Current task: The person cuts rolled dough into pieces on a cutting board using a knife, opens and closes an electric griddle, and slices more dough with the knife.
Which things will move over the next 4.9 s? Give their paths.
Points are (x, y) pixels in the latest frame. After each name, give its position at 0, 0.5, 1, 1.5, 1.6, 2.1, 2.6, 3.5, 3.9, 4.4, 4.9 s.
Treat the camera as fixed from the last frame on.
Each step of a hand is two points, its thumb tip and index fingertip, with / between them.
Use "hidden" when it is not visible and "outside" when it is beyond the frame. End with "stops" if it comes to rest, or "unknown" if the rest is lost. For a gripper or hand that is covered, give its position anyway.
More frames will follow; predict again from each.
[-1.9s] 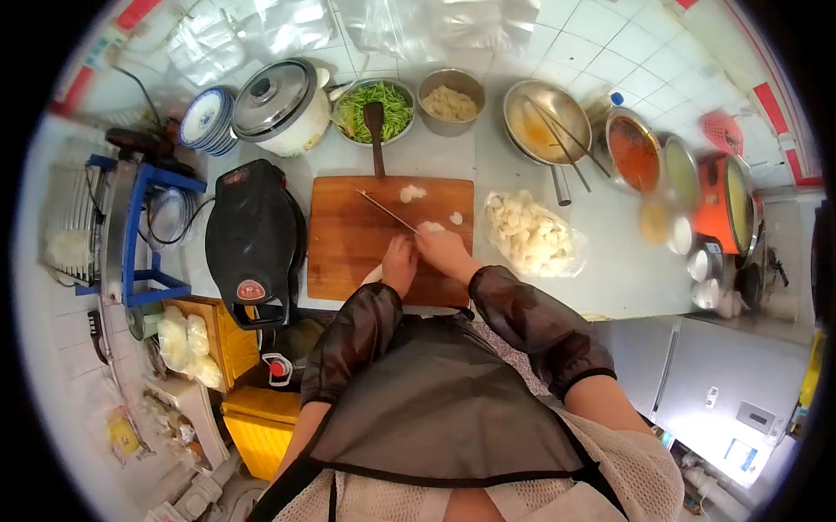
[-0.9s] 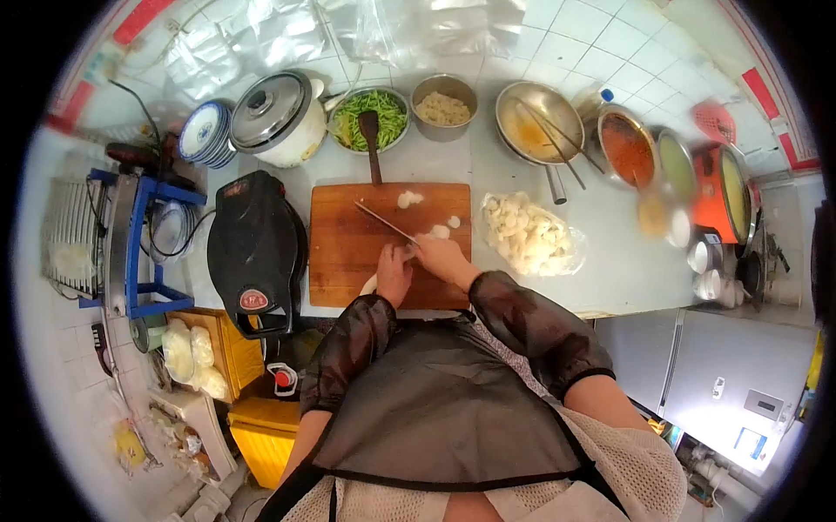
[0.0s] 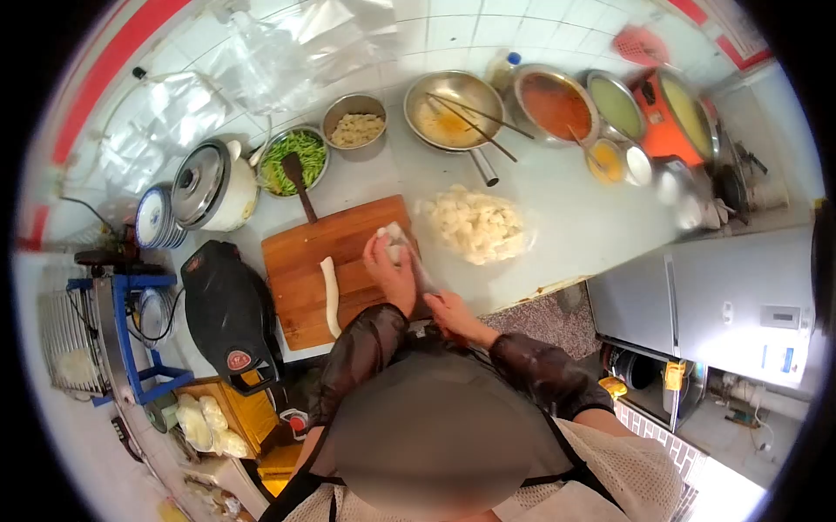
cleaver with red handle: (421, 271) (520, 249) (443, 256) (446, 255) (466, 253) (365, 240) (361, 228) (349, 236) stops
long dough roll: (330, 295) (330, 295) (327, 285) (343, 274) (348, 278) (325, 293) stops
black electric griddle lid: (229, 313) (229, 313) (229, 313) (229, 313) (229, 313) (229, 313) (228, 318) (173, 289) (226, 321) (221, 314) (221, 314)
left hand: (405, 249)/(388, 234) (468, 223)/(467, 200) (340, 303)/(321, 283) (360, 268)/(359, 249) (371, 274)/(370, 253) (302, 331)/(289, 320) (269, 393)/(261, 384) (140, 353)/(134, 347) (259, 396)/(255, 393) (158, 339)/(151, 335) (139, 271)/(135, 267)
right hand: (428, 297)/(430, 307) (527, 271)/(529, 279) (465, 285)/(474, 290) (462, 286)/(472, 290) (476, 291)/(487, 295) (396, 271)/(384, 255) (399, 255)/(380, 240) (368, 289)/(352, 274) (366, 299)/(353, 284) (357, 294)/(339, 279) (350, 263)/(336, 248)

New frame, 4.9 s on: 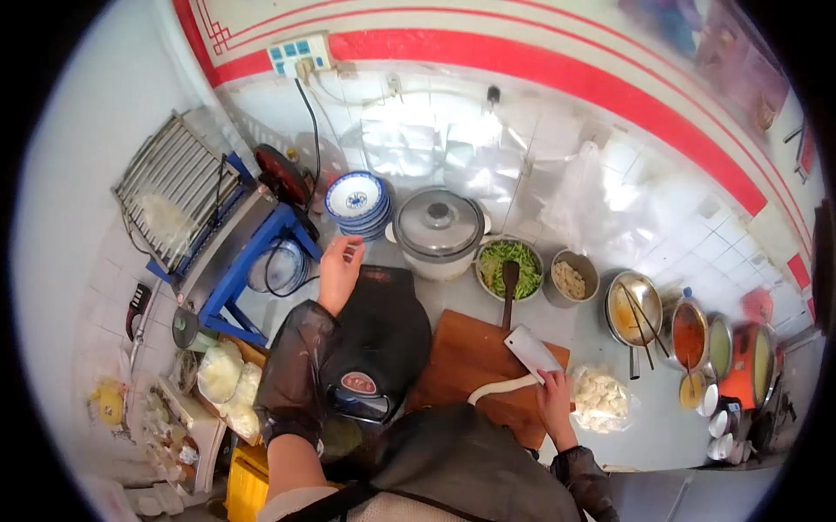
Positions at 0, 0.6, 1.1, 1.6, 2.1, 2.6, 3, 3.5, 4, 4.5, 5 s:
black electric griddle lid: (379, 337) (379, 337) (372, 342) (368, 293) (371, 294) (368, 281) (371, 277) (369, 271) (369, 297) (358, 346) (358, 346)
dark wooden spatula: (509, 290) (510, 284) (516, 314) (429, 344) (520, 295) (428, 379) (394, 336) (387, 326) (403, 355) (475, 354) (474, 358)
thin translucent flatbread: (360, 344) (360, 344) (360, 344) (360, 344) (360, 344) (360, 344) (360, 344) (362, 328) (348, 377) hidden hidden
left hand: (360, 248)/(357, 240) (352, 407)/(347, 399) (352, 423)/(354, 412) (320, 324)/(317, 312) (320, 326)/(318, 313) (318, 300)/(317, 290) (318, 290)/(315, 280) (317, 285)/(316, 276) (317, 338)/(315, 329) (336, 422)/(335, 415) (352, 385)/(350, 372)
right hand: (540, 386)/(541, 371) (501, 312)/(515, 294) (525, 345)/(525, 337) (457, 379)/(453, 368) (517, 339)/(526, 316) (443, 390)/(440, 390) (398, 346)/(395, 345) (393, 360)/(388, 341) (428, 392)/(421, 373) (492, 381)/(490, 364) (509, 318)/(510, 318)

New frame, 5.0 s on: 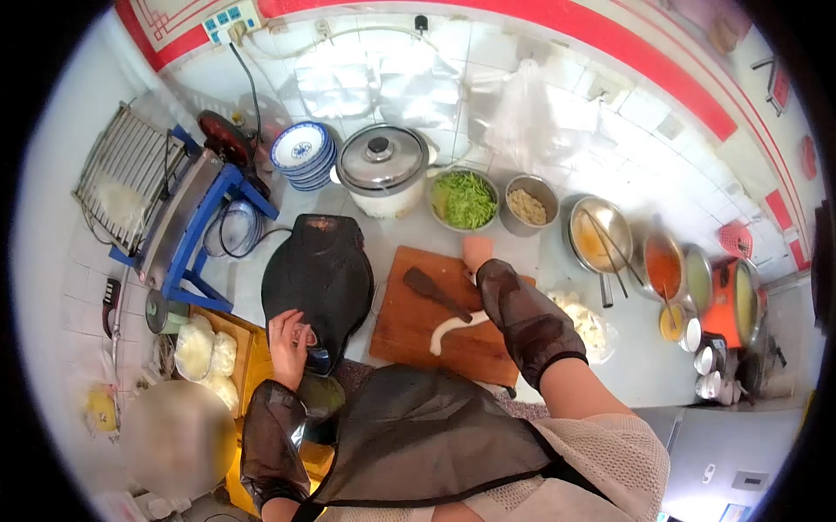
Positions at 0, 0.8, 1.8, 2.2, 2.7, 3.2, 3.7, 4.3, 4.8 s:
cleaver with red handle: (497, 287) (497, 287) (497, 287) (497, 287) (497, 287) (497, 287) (497, 287) (501, 284) (504, 316)
dark wooden spatula: (432, 291) (432, 291) (432, 291) (432, 291) (432, 291) (432, 291) (432, 291) (414, 272) (406, 280)
black power cord with plug: (253, 98) (245, 74) (202, 307) (247, 363) stops
left hand: (305, 330)/(301, 316) (216, 30)/(220, 47) (172, 325)/(173, 314) (202, 336)/(208, 337) (253, 335)/(251, 331) (525, 345)/(530, 340) (551, 317)/(560, 308) (425, 295)/(408, 285) (497, 316)/(500, 308)
right hand: (467, 249)/(468, 250) (506, 239)/(510, 240) (491, 285)/(492, 289) (485, 311)/(488, 314) (520, 343)/(520, 324) (585, 336)/(587, 327) (583, 365)/(591, 343) (524, 326)/(530, 314) (527, 349)/(532, 346)

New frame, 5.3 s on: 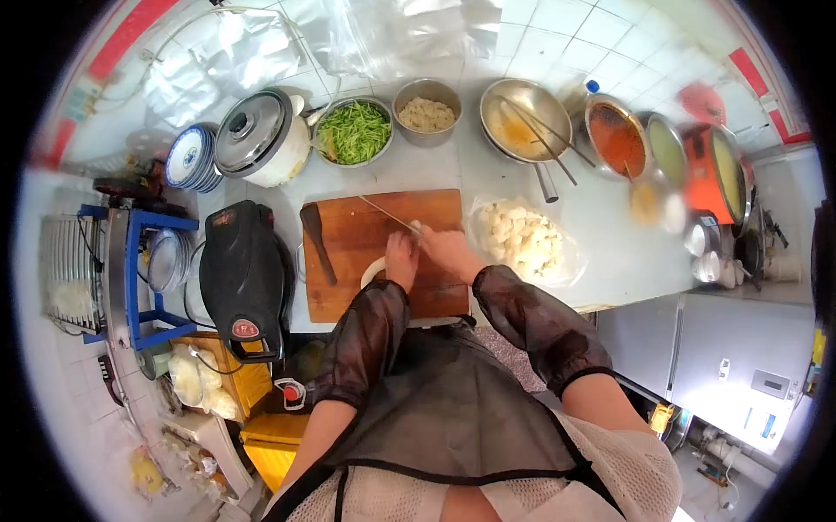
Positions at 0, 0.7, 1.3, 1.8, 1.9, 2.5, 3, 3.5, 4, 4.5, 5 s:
cleaver with red handle: (393, 217) (415, 226) (415, 236) (402, 229) (386, 219) (399, 228) (398, 233) (379, 220) (384, 220) (394, 230) (389, 239)
long dough roll: (383, 262) (383, 263) (382, 265) (381, 267) (379, 267) (376, 268) (376, 270) (373, 271) (372, 273) stops
left hand: (415, 245)/(414, 239) (417, 248)/(416, 242) (416, 250)/(414, 245) (413, 250)/(412, 245) (412, 252)/(411, 247) (412, 255)/(410, 248) (408, 255)/(407, 249) (404, 254)/(403, 249) (406, 258)/(404, 253) (403, 261)/(402, 255) (399, 262)/(398, 257)
right hand: (428, 241)/(434, 239) (445, 250)/(449, 245) (445, 257)/(449, 252) (431, 254)/(437, 247) (418, 246)/(423, 240) (430, 252)/(435, 250) (424, 257)/(429, 253) (412, 250)/(417, 247) (411, 247)/(417, 244) (418, 253)/(423, 250) (416, 261)/(421, 258)

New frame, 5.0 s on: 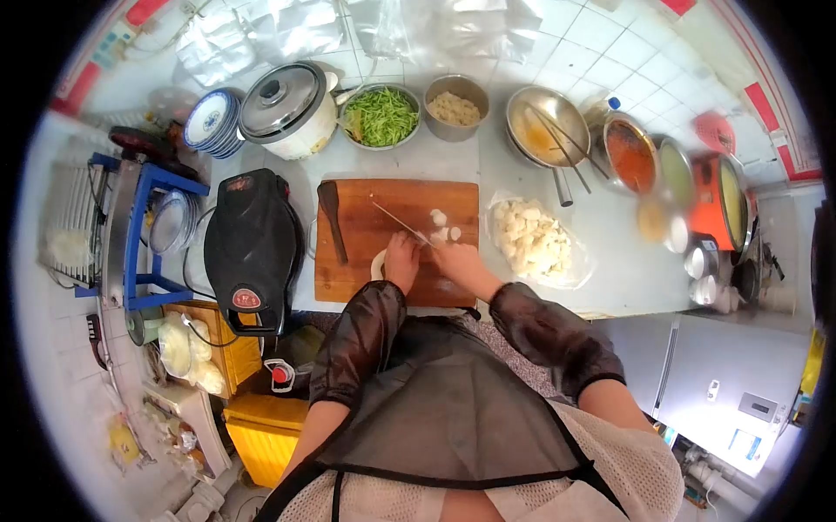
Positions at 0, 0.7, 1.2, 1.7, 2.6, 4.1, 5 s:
cleaver with red handle: (405, 224) (405, 221) (404, 230) (395, 224) (437, 217) (415, 217) (400, 211)
long dough roll: (380, 261) (378, 262) (376, 265) (375, 265) (390, 255) (420, 241) (412, 239)
right hand: (432, 247)/(437, 245) (429, 245)/(433, 239) (428, 252)/(435, 249) (422, 249)/(428, 248) (456, 248)/(462, 246) (439, 248)/(443, 245) (427, 241)/(431, 237)

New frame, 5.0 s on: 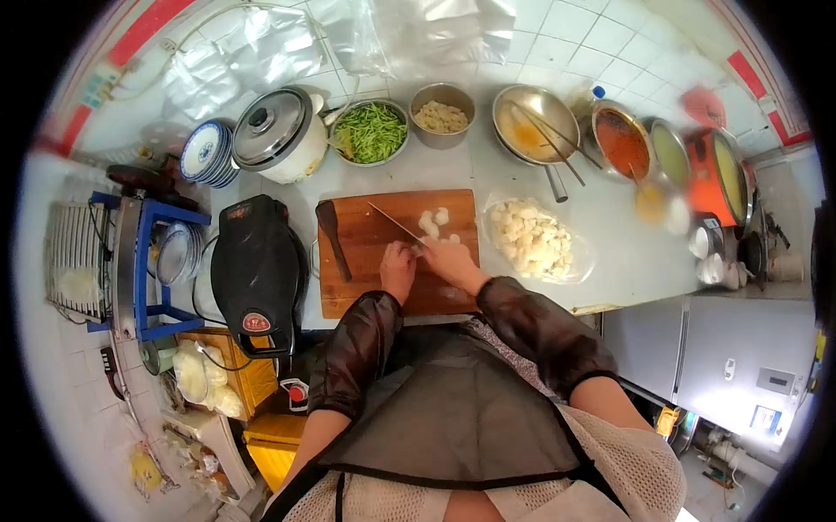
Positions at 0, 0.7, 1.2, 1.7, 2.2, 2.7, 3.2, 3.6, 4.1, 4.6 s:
cleaver with red handle: (397, 224) (390, 227) (383, 223) (382, 226) (380, 231) (423, 237) (406, 236) (390, 232) (395, 235) (407, 245)
right hand: (426, 251)/(430, 247) (420, 254)/(425, 251) (412, 250)/(417, 247) (412, 252)/(416, 249) (409, 255)/(413, 252) (451, 262)/(458, 259) (435, 260)/(440, 255) (423, 258)/(428, 253) (426, 258)/(431, 253) (435, 268)/(441, 263)

